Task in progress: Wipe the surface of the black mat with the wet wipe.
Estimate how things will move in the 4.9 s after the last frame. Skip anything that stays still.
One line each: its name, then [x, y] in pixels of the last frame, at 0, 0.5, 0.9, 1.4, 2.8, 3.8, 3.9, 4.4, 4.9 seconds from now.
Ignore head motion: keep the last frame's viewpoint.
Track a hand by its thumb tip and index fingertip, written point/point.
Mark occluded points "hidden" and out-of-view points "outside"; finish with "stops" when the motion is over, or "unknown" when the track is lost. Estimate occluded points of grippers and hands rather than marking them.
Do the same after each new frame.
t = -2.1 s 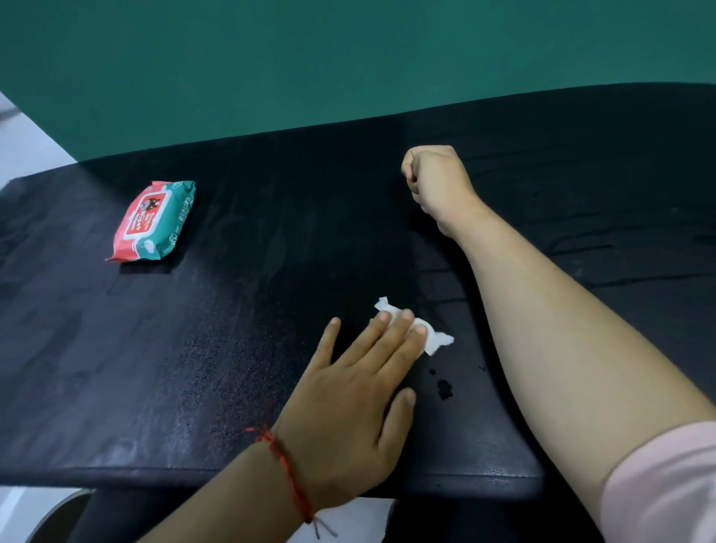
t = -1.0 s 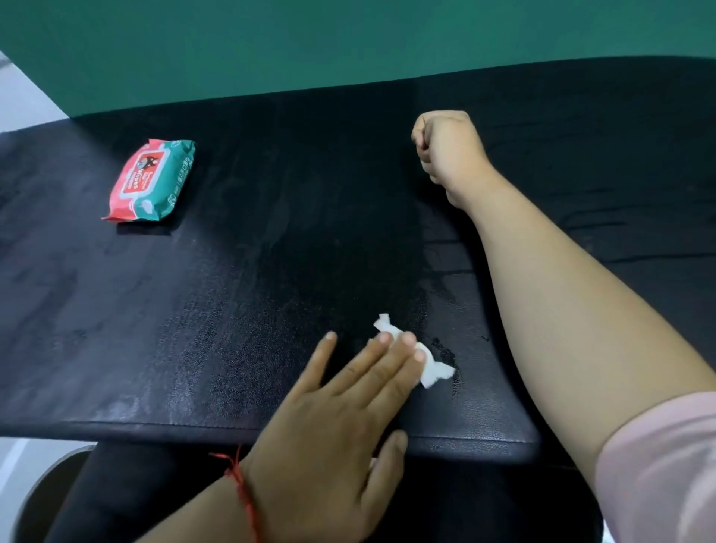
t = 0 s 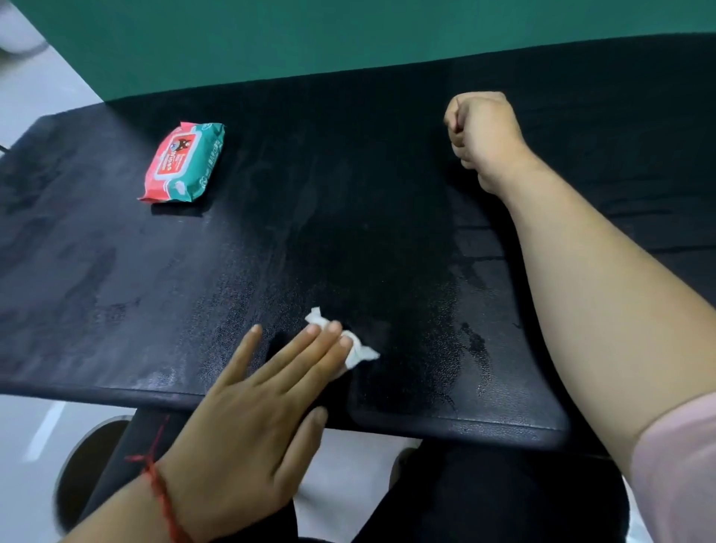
crumpled white wet wipe: [342, 340] [369, 329] [400, 314] [252, 307] [156, 265] [249, 340] [264, 355] [256, 383] [261, 347]
pink and teal wet wipes pack: [183, 162] [183, 162] [183, 162] [183, 162] [131, 147] [458, 126] stops
left hand: [320, 408]/[345, 338] [346, 395]/[372, 326] [386, 381]/[398, 312] [228, 366]/[251, 305] [165, 306]/[172, 255] [239, 407]/[257, 336] [251, 436]/[267, 358] [249, 474]/[256, 387] [262, 414]/[263, 343]
right hand: [465, 134]/[457, 127] [467, 138]/[459, 129] [407, 150]/[406, 128] [287, 162]/[303, 133] [170, 160]/[172, 156] [431, 205]/[444, 164] [419, 213]/[433, 172] [419, 210]/[431, 180] [420, 210]/[429, 182]

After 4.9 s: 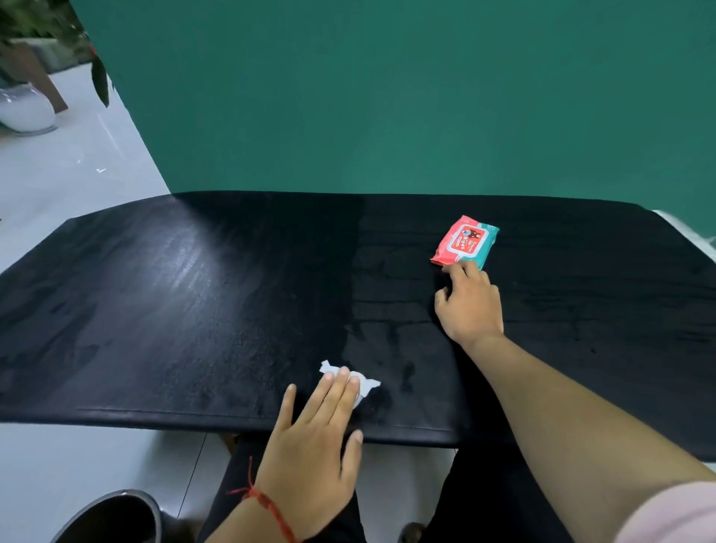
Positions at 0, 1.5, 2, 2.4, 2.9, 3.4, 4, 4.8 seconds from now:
crumpled white wet wipe: [350, 381] [358, 321] [376, 325] [361, 323] [348, 301] [355, 279] [373, 270] [354, 254]
left hand: [354, 433]/[350, 379] [368, 352]/[362, 314] [386, 359]/[380, 318] [379, 358]/[368, 319] [363, 328]/[352, 296] [364, 301]/[358, 274] [379, 290]/[376, 263] [364, 273]/[356, 249]
right hand: [445, 290]/[448, 272] [437, 287]/[436, 284] [436, 288]/[436, 284] [437, 288]/[436, 285] [437, 287]/[436, 284] [436, 288]/[436, 283] [429, 280]/[432, 280] [426, 280]/[432, 277]

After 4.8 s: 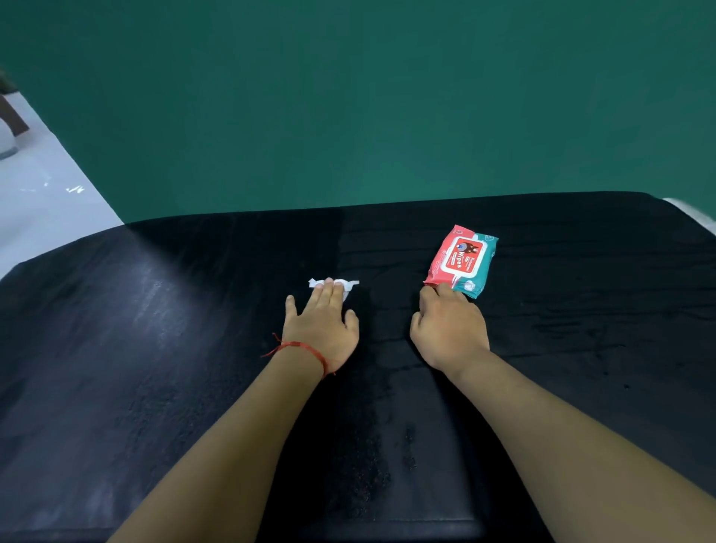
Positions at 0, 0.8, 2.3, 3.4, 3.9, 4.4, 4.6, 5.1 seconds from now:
crumpled white wet wipe: [333, 286] [351, 283] [357, 237] [362, 220] [356, 218] [338, 209] [349, 213] [365, 204]
pink and teal wet wipes pack: [462, 261] [480, 252] [479, 251] [479, 251] [479, 251] [479, 251] [479, 251] [515, 253]
left hand: [348, 309]/[336, 279] [366, 311]/[356, 277] [365, 255]/[360, 231] [369, 232]/[366, 216] [368, 232]/[360, 214] [352, 220]/[340, 206] [363, 226]/[352, 212] [377, 215]/[367, 201]
right hand: [421, 310]/[427, 306] [408, 255]/[398, 246] [403, 263]/[390, 263] [389, 264]/[381, 254] [387, 263]/[380, 255] [386, 262]/[379, 255] [387, 261]/[380, 253] [416, 249]/[420, 236]

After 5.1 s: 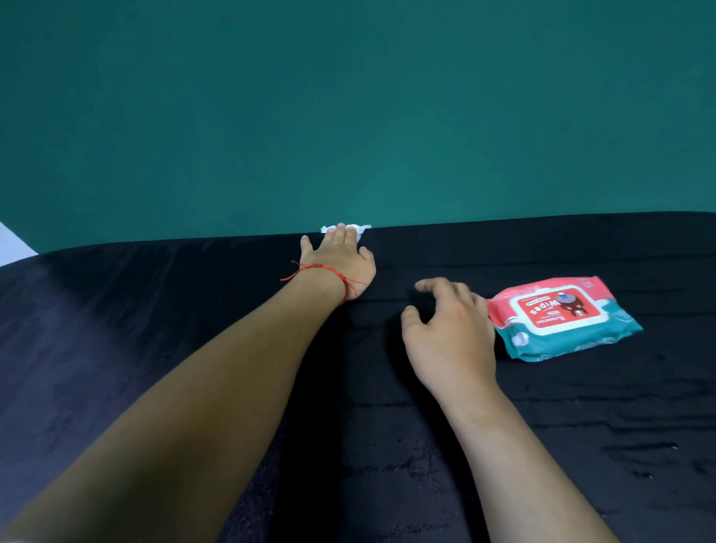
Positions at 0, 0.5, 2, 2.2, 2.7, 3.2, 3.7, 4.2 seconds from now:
crumpled white wet wipe: [346, 231] [371, 230] [359, 241] [373, 232] [377, 241] [363, 242] [357, 244] [348, 254]
left hand: [361, 247]/[350, 226] [385, 247]/[375, 226] [244, 246]/[268, 290] [249, 245]/[274, 288] [261, 246]/[283, 287] stops
right hand: [414, 305]/[419, 284] [433, 302]/[434, 277] [323, 263]/[344, 234] [334, 251]/[362, 223] [360, 258]/[364, 235] [352, 262]/[354, 237] [347, 270]/[349, 246] [335, 283]/[339, 256]

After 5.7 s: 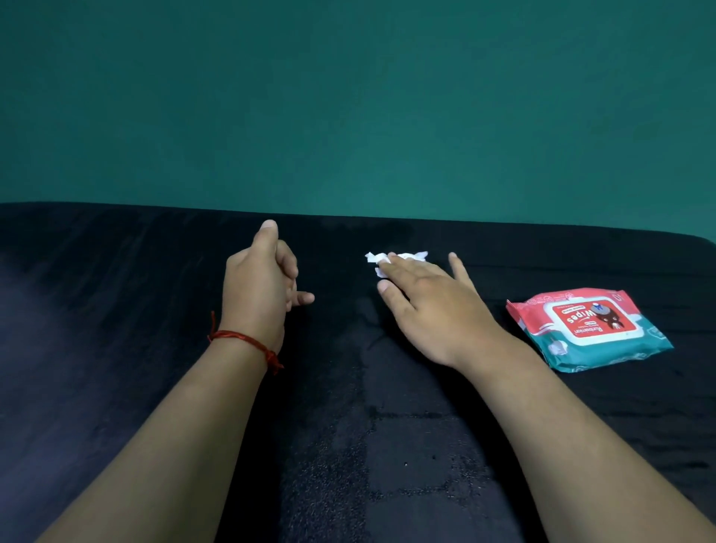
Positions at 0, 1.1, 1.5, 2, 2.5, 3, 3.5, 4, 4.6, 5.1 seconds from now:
crumpled white wet wipe: [396, 261] [380, 296] [379, 334] [372, 353] [356, 367] [370, 369] [365, 399] [361, 419] [337, 437] [381, 394]
left hand: [270, 224]/[291, 271] [279, 225]/[299, 275] [279, 225]/[299, 275] [281, 225]/[300, 274] [284, 227]/[303, 277] [285, 227]/[302, 276] [286, 227]/[303, 277] [288, 227]/[305, 278] [290, 229]/[305, 278] [292, 230]/[308, 280]
right hand: [384, 281]/[381, 255] [362, 335]/[358, 295] [377, 376]/[358, 333] [371, 404]/[349, 354] [349, 433]/[330, 371] [357, 430]/[344, 362] [355, 490]/[336, 396] outside/[332, 422] [342, 537]/[306, 453] [367, 486]/[349, 396]

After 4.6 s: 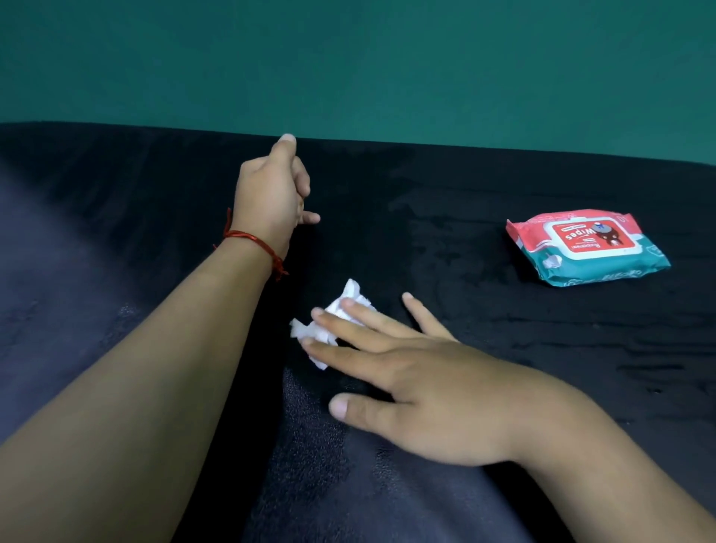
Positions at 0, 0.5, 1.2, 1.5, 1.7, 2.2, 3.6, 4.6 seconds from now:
crumpled white wet wipe: [331, 320] [374, 288] [381, 371] [408, 362] [381, 375] [391, 412] outside outside
left hand: [289, 138]/[304, 187] [291, 140]/[307, 189] [292, 271]/[288, 248] [290, 285]/[281, 243] [290, 283]/[281, 241] [290, 285]/[281, 243] stops
right hand: [333, 393]/[304, 335] [357, 360]/[345, 293] [349, 493]/[343, 373] [373, 454]/[371, 351] [328, 506]/[343, 372] outside/[348, 404] outside outside/[368, 538]

